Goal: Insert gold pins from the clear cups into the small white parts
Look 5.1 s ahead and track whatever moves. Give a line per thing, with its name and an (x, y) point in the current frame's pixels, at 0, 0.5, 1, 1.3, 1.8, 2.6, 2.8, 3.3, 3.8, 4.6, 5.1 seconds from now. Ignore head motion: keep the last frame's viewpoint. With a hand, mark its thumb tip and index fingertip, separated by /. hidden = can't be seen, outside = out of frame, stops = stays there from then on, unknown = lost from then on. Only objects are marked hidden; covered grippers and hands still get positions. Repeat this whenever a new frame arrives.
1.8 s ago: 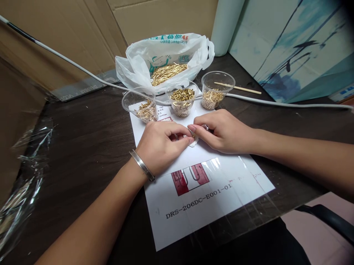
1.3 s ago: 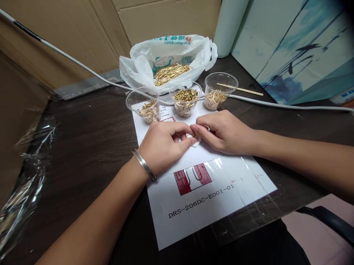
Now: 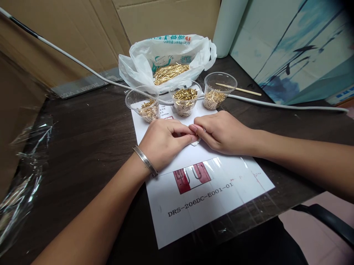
left hand: (196, 137)/(199, 138) (194, 136)/(197, 139) (194, 135)/(198, 140) (194, 136)/(197, 141) (193, 136)/(195, 143) (195, 137)/(197, 139) (195, 138)/(196, 140) (196, 138)/(196, 140) (195, 137)/(195, 138) (191, 137)/(194, 139) (188, 135)/(196, 137)

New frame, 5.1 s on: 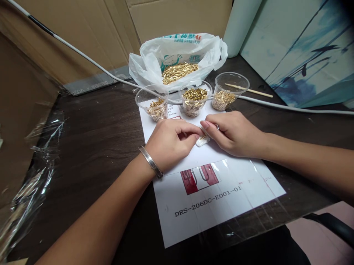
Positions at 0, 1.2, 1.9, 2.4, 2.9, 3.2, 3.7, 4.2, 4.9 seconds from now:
left hand: (197, 136)/(204, 137) (205, 137)/(206, 137) (205, 138)/(207, 138) (204, 139)/(203, 137) (206, 132)/(207, 131) (205, 131)/(205, 132) (207, 131)/(207, 131) (207, 133)/(209, 133) (205, 136)/(205, 136)
right hand: (203, 127)/(212, 136) (209, 117)/(211, 133) (209, 119)/(209, 132) (206, 122)/(213, 134) (208, 121)/(219, 134) (208, 121)/(213, 134) (208, 122)/(221, 134) (207, 122)/(221, 135) (207, 124)/(216, 135)

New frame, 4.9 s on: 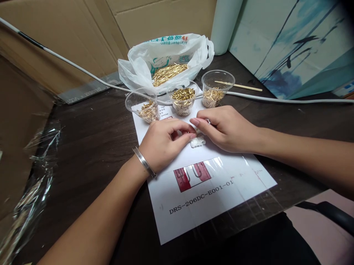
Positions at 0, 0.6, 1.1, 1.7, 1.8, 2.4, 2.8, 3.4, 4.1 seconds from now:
right hand: (195, 123)/(205, 133) (193, 126)/(204, 134) (192, 127)/(205, 134) (190, 127)/(203, 134) (190, 127)/(203, 134) (190, 128)/(202, 135) (191, 128)/(201, 135) (191, 135)/(200, 139) (190, 134)/(197, 138)

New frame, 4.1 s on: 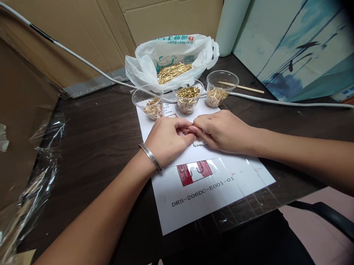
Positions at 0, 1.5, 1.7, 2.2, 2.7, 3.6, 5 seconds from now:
short gold pin: hidden (199, 125) (199, 125) (198, 125) (197, 126) (201, 129) (192, 118)
thin gold pin: hidden hidden hidden hidden hidden (198, 122) (194, 115)
left hand: (195, 136)/(196, 136) (201, 128)/(201, 133) (199, 129)/(202, 133) (197, 130)/(202, 132) (199, 131)/(201, 133) (202, 132)/(201, 145) (192, 122)/(199, 129)
right hand: (193, 131)/(200, 135) (213, 96)/(207, 109) (206, 90)/(200, 96) (219, 77)/(218, 73) (216, 94)/(219, 85) (204, 120)/(203, 120) (196, 110)/(200, 116)

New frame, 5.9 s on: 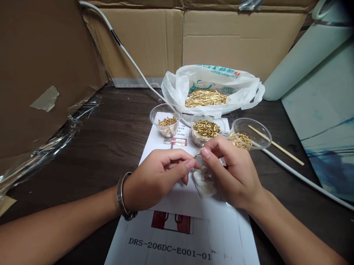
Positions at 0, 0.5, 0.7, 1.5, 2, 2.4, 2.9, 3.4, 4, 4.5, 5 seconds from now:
short gold pin: (196, 156) (195, 156) (196, 157) (197, 158) (196, 158) (197, 156) (205, 154) (194, 158) (200, 157) (198, 158) (196, 157)
thin gold pin: (200, 154) (198, 155) (199, 155) (199, 155) (199, 155) (199, 154) (208, 156) (217, 159) hidden hidden (217, 157)
left hand: (194, 165)/(199, 173) (197, 162)/(203, 171) (199, 163)/(203, 171) (199, 165)/(204, 171) (198, 165)/(203, 172) (198, 163)/(201, 170) (211, 161)/(209, 174) (195, 163)/(204, 178) (205, 164)/(212, 168) (204, 168)/(203, 164) (202, 164)/(204, 156)
right hand: (202, 155)/(205, 161) (202, 157)/(205, 162) (203, 156)/(206, 162) (202, 155)/(205, 162) (202, 155)/(206, 162) (202, 155)/(205, 158) (208, 150)/(210, 156) (224, 160)/(222, 165) (236, 161)/(227, 161) (226, 169)/(224, 166) (221, 162)/(225, 160)

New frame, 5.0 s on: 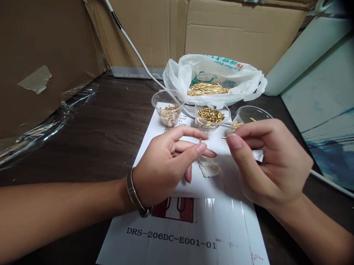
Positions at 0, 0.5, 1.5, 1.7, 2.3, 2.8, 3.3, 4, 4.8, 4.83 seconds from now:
short gold pin: (200, 141) (211, 150) (209, 155) (209, 157) (207, 155) (207, 150) (207, 157) (205, 157) stops
thin gold pin: (224, 138) (220, 134) (216, 141) (217, 143) (215, 143) (213, 144) (212, 144) (207, 154) stops
left hand: (208, 147)/(208, 141) (210, 153)/(214, 150) (206, 157)/(206, 155) (206, 159)/(207, 157) (203, 158)/(206, 156) (205, 153)/(205, 150) (202, 158)/(206, 158) (204, 159)/(210, 151) (203, 159)/(209, 156) (203, 159)/(209, 156)
right hand: (229, 143)/(233, 140) (226, 139)/(226, 133) (221, 140)/(222, 143) (222, 142)/(223, 144) (221, 142)/(222, 144) (220, 144)/(221, 144) (217, 145)/(219, 146) (210, 158)/(214, 161) stops

